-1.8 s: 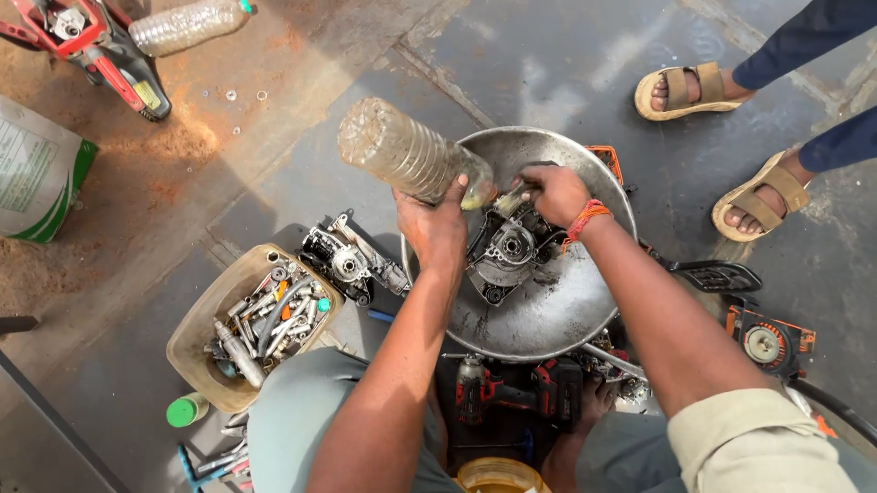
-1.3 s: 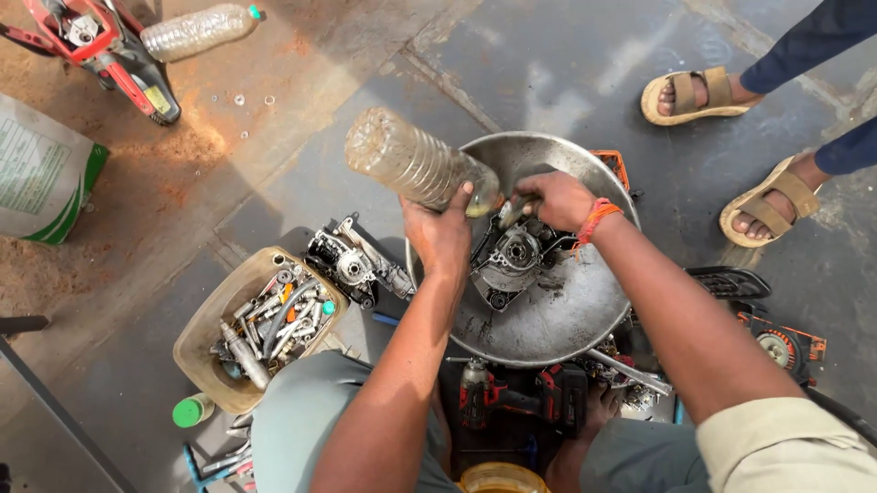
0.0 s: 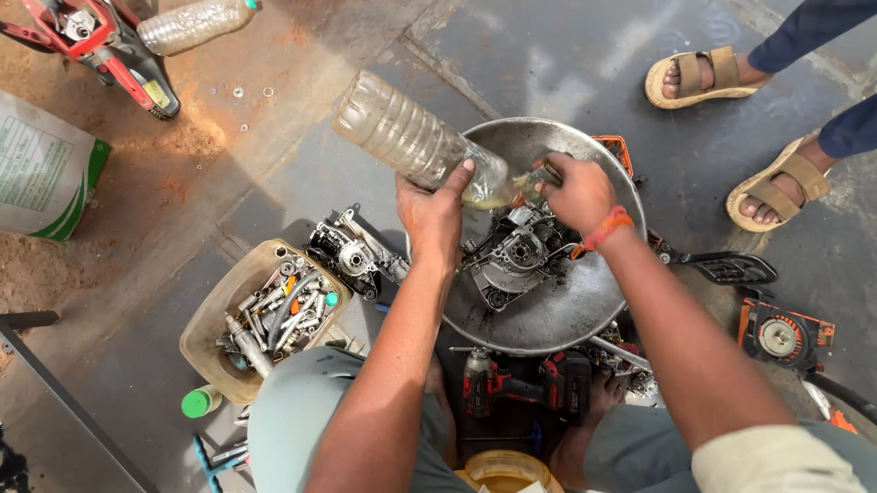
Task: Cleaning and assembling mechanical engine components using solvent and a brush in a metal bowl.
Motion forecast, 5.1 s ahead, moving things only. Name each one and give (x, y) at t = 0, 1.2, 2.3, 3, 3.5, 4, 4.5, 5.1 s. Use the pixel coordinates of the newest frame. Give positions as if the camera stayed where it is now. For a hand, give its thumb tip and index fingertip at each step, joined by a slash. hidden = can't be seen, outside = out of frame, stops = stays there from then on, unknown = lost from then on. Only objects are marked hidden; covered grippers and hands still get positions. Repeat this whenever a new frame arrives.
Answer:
clear plastic solvent bottle with orange cap: (422, 145) (366, 145) (390, 148) (375, 150) (422, 146) stops
small cleaning brush: (536, 179) hidden (469, 219) (470, 198) (475, 267) (481, 256) (486, 249) (478, 260)
left hand: (468, 167)/(429, 152) (414, 184)/(363, 173) (429, 191)/(383, 175) (425, 187)/(377, 174) (460, 197)/(414, 175) (464, 199)/(412, 174) (462, 197)/(412, 174) (467, 198)/(413, 165)
right hand: (540, 187)/(542, 164) (471, 234)/(460, 227) (479, 222)/(485, 211) (490, 215)/(487, 208) (485, 270)/(481, 252) (486, 261)/(483, 246) (485, 252)/(484, 238) (500, 280)/(494, 269)

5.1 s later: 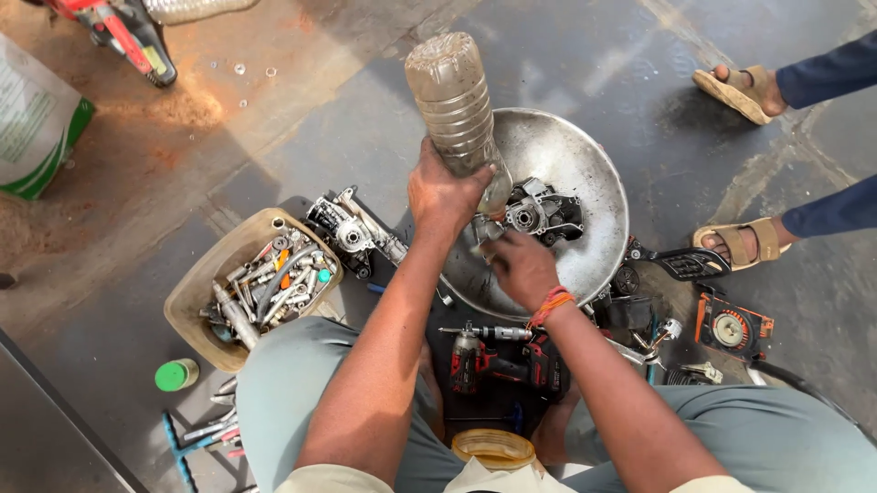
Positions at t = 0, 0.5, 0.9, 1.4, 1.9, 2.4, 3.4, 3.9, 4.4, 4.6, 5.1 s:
clear plastic solvent bottle with orange cap: (458, 116) (476, 134) (520, 144) (505, 130) (465, 100) (449, 73) (535, 119) (563, 149) (575, 144) (603, 152) (592, 150)
small cleaning brush: (485, 238) (542, 243) (567, 229) (560, 209) (512, 214) hidden hidden hidden hidden hidden hidden
metal crankcase half with bearing and wire: (532, 216) (532, 216) (532, 216) (532, 216) (508, 221) (505, 207) (544, 198) (524, 228) (557, 206) (564, 185) (558, 176)
left hand: (491, 167)/(440, 133) (513, 182)/(471, 146) (542, 198)/(506, 153) (536, 180)/(496, 144) (509, 147)/(469, 114) (503, 126)/(458, 85) (548, 184)/(518, 130) (551, 207)/(533, 147) (575, 197)/(547, 161) (596, 203)/(564, 163) (594, 195)/(569, 162)
right hand: (505, 258)/(500, 247) (539, 258)/(538, 243) (570, 238)/(575, 228) (564, 232)/(561, 214) (510, 241)/(513, 228) (531, 219)/(525, 203) (531, 193)/(534, 198) (533, 197)/(540, 193) (554, 212)/(551, 199) (554, 214)/(551, 200) (540, 214)/(538, 198)

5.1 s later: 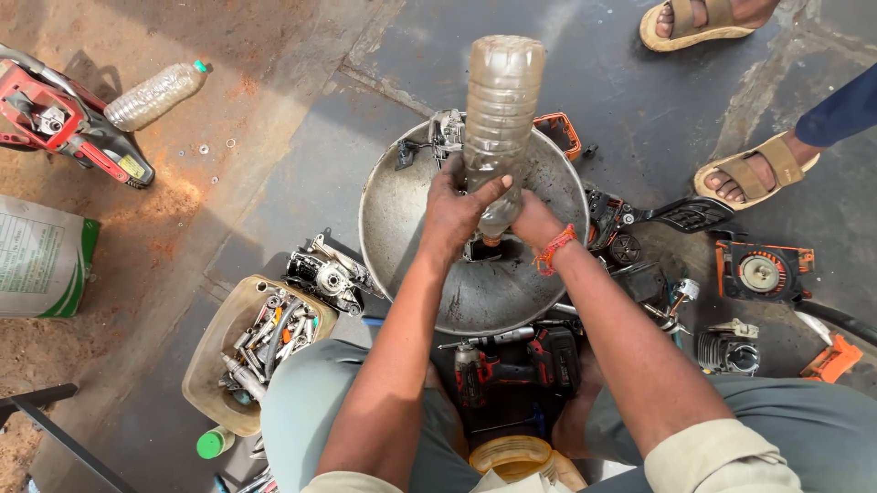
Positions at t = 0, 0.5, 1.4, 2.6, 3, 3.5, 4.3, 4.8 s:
clear plastic solvent bottle with orange cap: (499, 133) (434, 130) (422, 133) (419, 131) (419, 127) (421, 127) (422, 124) (390, 120)
small cleaning brush: hidden (498, 221) (493, 234) (510, 207) (506, 207) (504, 205) (506, 193) (477, 212)
metal crankcase half with bearing and wire: (459, 178) (433, 207) (433, 218) (430, 206) (430, 205) (430, 206) (429, 204) (422, 225)
left hand: (511, 180)/(486, 150) (458, 168)/(438, 148) (451, 167)/(428, 148) (443, 162)/(424, 149) (443, 164)/(427, 149) (451, 163)/(434, 147) (451, 164)/(431, 150) (425, 167)/(401, 146)
right hand: (488, 204)/(484, 187) (503, 233)/(501, 209) (502, 237)/(491, 221) (508, 209)/(504, 194) (508, 208)/(491, 192) (514, 211)/(499, 197) (504, 204)/(505, 185) (479, 220)/(477, 202)

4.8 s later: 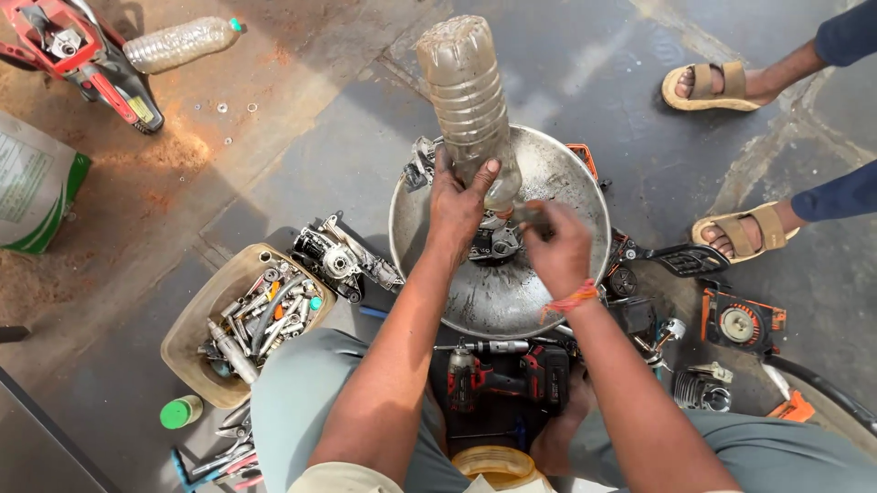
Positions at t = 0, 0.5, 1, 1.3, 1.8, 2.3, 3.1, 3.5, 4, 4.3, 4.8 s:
clear plastic solvent bottle with orange cap: (471, 112) (436, 121) (418, 122) (410, 112) (397, 109) (368, 100) (358, 111) (365, 107) (383, 108) (410, 105) (390, 111)
small cleaning brush: (526, 216) (493, 213) hidden hidden hidden (476, 179) (459, 173) (469, 171) (481, 186) (505, 211) (484, 186)
metal crankcase half with bearing and wire: (477, 216) (457, 218) (476, 201) (486, 195) (482, 208) stops
left hand: (497, 162)/(471, 139) (478, 171)/(432, 139) (463, 162)/(418, 139) (452, 156)/(404, 133) (454, 151)/(398, 129) (428, 137)/(375, 120) (418, 136)/(369, 123) (426, 137)/(380, 122) (436, 143)/(385, 123) (461, 147)/(417, 123) (448, 144)/(403, 121)
right hand: (526, 224)/(529, 207) (502, 239)/(486, 223) (472, 218)/(467, 212) (482, 219)/(478, 213) (491, 231)/(492, 228) (473, 199)/(465, 182) (462, 198)/(449, 173) (475, 195)/(467, 170) (489, 195)/(487, 174) (515, 220)/(512, 196) (500, 195)/(493, 175)

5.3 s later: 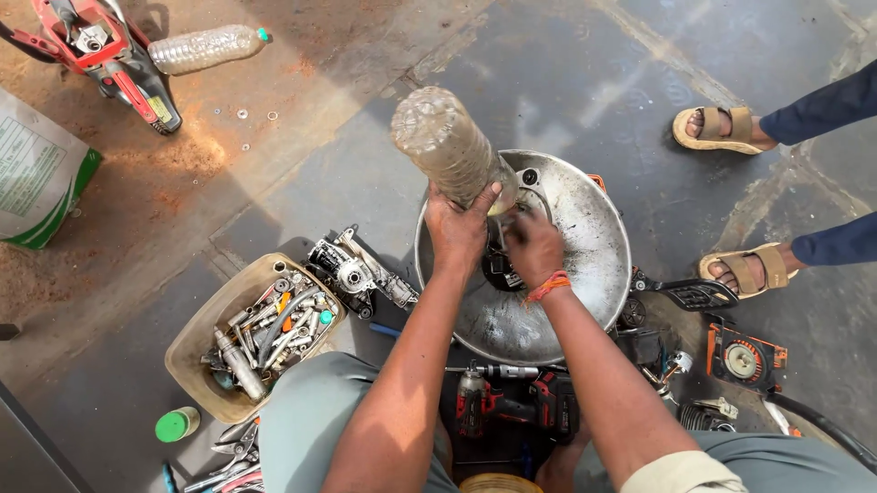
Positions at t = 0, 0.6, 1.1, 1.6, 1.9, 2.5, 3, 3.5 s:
clear plastic solvent bottle with orange cap: (452, 151) (467, 151) (447, 154) (435, 141) (435, 129) (385, 120) (350, 119) (353, 105)
small cleaning brush: (513, 219) (518, 215) (514, 217) (557, 226) (562, 214) (534, 239) (511, 258) (511, 258)
metal crankcase half with bearing and wire: (510, 233) (510, 233) (510, 233) (510, 233) (510, 233) (492, 226) (529, 236) (555, 203)
left hand: (499, 185)/(462, 158) (506, 190)/(467, 161) (497, 186)/(455, 158) (491, 177)/(439, 151) (487, 171)/(438, 148) (440, 153)/(400, 145) (418, 152)/(371, 134) (423, 146)/(372, 123)
right hand: (521, 221)/(524, 208) (526, 222)/(524, 207) (522, 222)/(523, 208) (563, 246)/(566, 231) (554, 227)/(576, 197) (533, 263)/(531, 242) (572, 275)/(571, 249) (600, 244)/(616, 225)

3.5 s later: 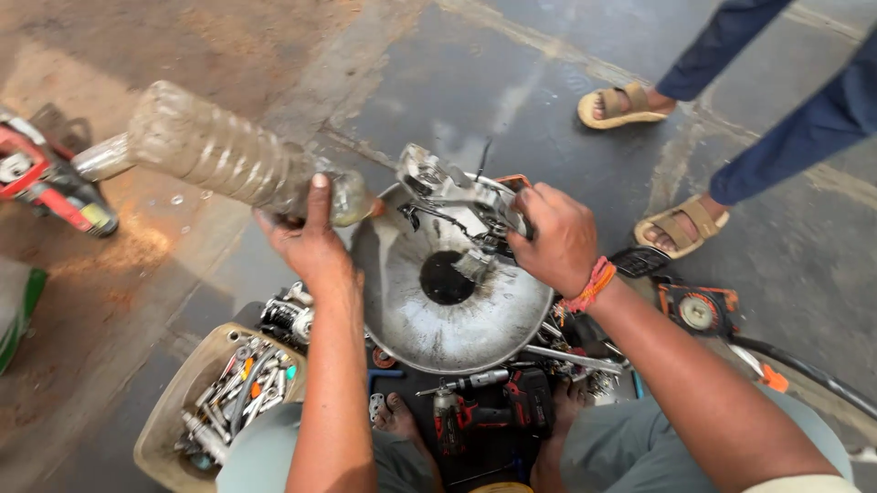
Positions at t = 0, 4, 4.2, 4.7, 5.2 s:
clear plastic solvent bottle with orange cap: (247, 157) (596, 213) (600, 239) (602, 270) (609, 280)
silver and black crankcase half: (290, 318) (278, 312) (275, 315) (247, 305) (211, 309)
left hand: (321, 179)/(273, 170) (322, 319)/(278, 356) (329, 319)/(271, 350) (258, 296)/(264, 296) (208, 314)/(207, 309)
right hand: (512, 230)/(519, 209) (663, 205)/(652, 202) (641, 225)/(650, 209) (638, 273)/(635, 258) (646, 275)/(646, 235)

